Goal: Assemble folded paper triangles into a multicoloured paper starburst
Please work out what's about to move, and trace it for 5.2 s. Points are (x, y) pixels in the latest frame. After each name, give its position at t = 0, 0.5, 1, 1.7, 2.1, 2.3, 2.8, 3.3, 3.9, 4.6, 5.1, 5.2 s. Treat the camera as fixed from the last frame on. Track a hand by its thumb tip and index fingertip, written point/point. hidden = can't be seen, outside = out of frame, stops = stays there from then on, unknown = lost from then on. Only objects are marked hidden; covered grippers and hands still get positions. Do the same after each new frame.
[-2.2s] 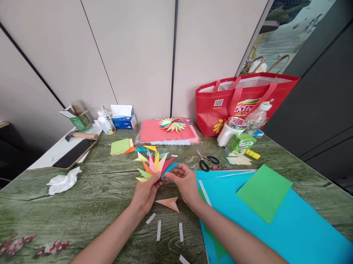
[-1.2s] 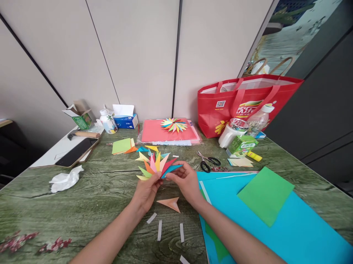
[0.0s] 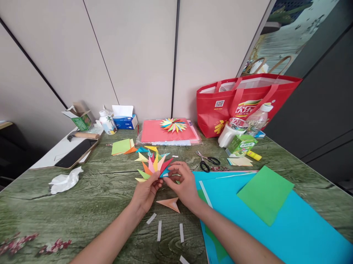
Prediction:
teal folded paper triangle: (165, 173) (165, 173) (169, 166) (169, 165) (170, 167) (169, 168) (169, 167) (169, 169) (171, 169) (171, 169) (168, 173) (167, 173)
right hand: (167, 178)/(168, 171) (169, 177)/(166, 170) (172, 173)/(173, 168) (169, 172)/(173, 168) (169, 174)/(172, 171) (168, 175)/(172, 171) (167, 175)/(171, 172) (167, 175)/(171, 173) (167, 176)/(172, 174) (166, 176)/(171, 175) (172, 168)/(174, 168) (172, 169)/(174, 170)

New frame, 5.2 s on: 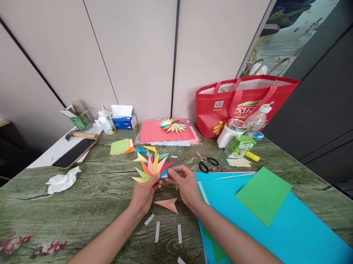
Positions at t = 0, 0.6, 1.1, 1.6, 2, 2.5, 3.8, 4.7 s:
partly assembled multicoloured paper starburst: (152, 169) (151, 168) (153, 169) (155, 171) (157, 169) (158, 166) (163, 176) (162, 191)
teal folded paper triangle: (165, 174) (165, 175) (166, 177) (167, 181) (168, 178) (168, 177) (168, 160) (160, 170)
white tape backing strip: (164, 176) (164, 178) (166, 179) (167, 179) (168, 179) hidden (172, 166) (166, 174)
left hand: (162, 174)/(157, 172) (161, 174)/(158, 173) (164, 177)/(161, 176) (165, 178)/(162, 179) (165, 177)/(164, 176) (158, 170)/(164, 176) (163, 176)/(165, 172) (165, 179)/(163, 181)
right hand: (170, 169)/(172, 170) (169, 171)/(168, 171) (169, 170)/(168, 173) (166, 176)/(170, 170) (168, 174)/(170, 167) (169, 173)/(170, 169) (169, 171)/(167, 168) (163, 180)/(169, 180)

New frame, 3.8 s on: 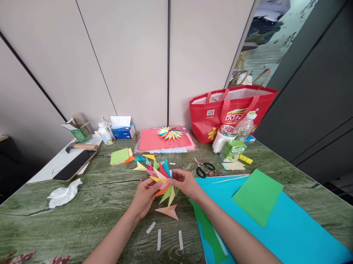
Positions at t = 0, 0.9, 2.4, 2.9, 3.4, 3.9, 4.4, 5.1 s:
partly assembled multicoloured paper starburst: (163, 183) (163, 198) (161, 209) (160, 206) (159, 207) (159, 207) (160, 206) (157, 204)
teal folded paper triangle: (167, 168) (160, 177) (166, 187) (165, 186) (166, 188) (165, 188) (165, 187) (163, 184)
white tape backing strip: (170, 173) (165, 182) hidden hidden hidden hidden hidden hidden
left hand: (163, 183)/(165, 179) (164, 186)/(163, 188) (168, 196)/(160, 201) (166, 193)/(162, 197) (167, 195)/(161, 200) (167, 195)/(162, 200) (167, 194)/(161, 199) (165, 191)/(158, 196)
right hand: (168, 179)/(166, 176) (163, 187)/(168, 187) (169, 201)/(168, 196) (169, 196)/(166, 199) (168, 199)/(168, 203) (168, 199)/(167, 200) (169, 196)/(168, 199) (167, 193)/(165, 196)

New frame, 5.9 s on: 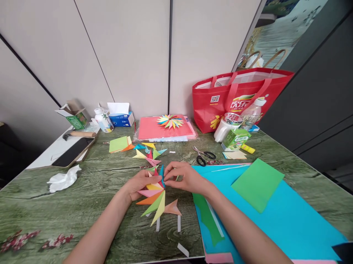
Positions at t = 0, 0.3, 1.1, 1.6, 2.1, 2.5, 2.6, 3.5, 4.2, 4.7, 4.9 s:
white tape backing strip: hidden hidden (167, 177) (163, 171) (164, 175) (168, 182) (175, 183) hidden hidden hidden hidden
left hand: (163, 180)/(159, 184) (164, 182)/(159, 186) (164, 182)/(159, 186) (162, 177)/(158, 181) (161, 176)/(158, 180) (160, 175)/(156, 179) (159, 174)/(154, 179) (161, 177)/(157, 180) (161, 177)/(158, 182) (164, 182)/(157, 187) (162, 179)/(156, 185)
right hand: (167, 184)/(163, 184) (167, 183)/(165, 186) (170, 175)/(170, 176) (169, 175)/(167, 176) (167, 177)/(167, 179) (172, 186)/(173, 186) (177, 185)/(176, 186) (172, 161)/(163, 161) (165, 158)/(161, 158) (167, 156)/(164, 155) (173, 155)/(171, 155)

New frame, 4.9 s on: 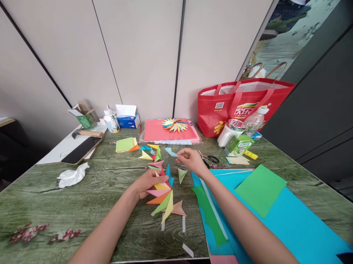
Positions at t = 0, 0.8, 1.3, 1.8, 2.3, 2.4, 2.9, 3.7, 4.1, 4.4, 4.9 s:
light blue folded paper triangle: (171, 153) (192, 162) (186, 160) (177, 169) (175, 171) stops
right hand: (179, 157)/(176, 157) (196, 160)/(200, 164) (187, 167)/(184, 162) (179, 171)/(180, 173) (176, 173)/(177, 177) (176, 175)/(177, 176) (176, 180)/(176, 176) stops

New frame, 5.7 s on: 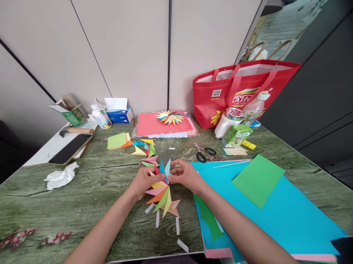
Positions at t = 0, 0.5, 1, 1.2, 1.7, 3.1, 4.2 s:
partly assembled multicoloured paper starburst: (161, 189) (162, 190) (163, 190) (163, 190) (162, 187) (150, 179) (153, 184)
teal folded paper triangle: (162, 168) (163, 169) (162, 169) (162, 168) (162, 166) (150, 156) (150, 163)
light blue folded paper triangle: (168, 169) (168, 169) (168, 169) (168, 169) (167, 166) (153, 161) (157, 166)
left hand: (167, 178)/(162, 179) (168, 178)/(165, 179) (169, 177)/(164, 180) (169, 177)/(162, 181) (166, 176)/(165, 175) (152, 164)/(151, 166) (157, 168)/(153, 172)
right hand: (166, 180)/(169, 168) (165, 179)/(168, 177) (167, 180)/(169, 174) (167, 180)/(170, 174) (167, 176)/(170, 171) (173, 163)/(175, 168) (171, 168)/(174, 170)

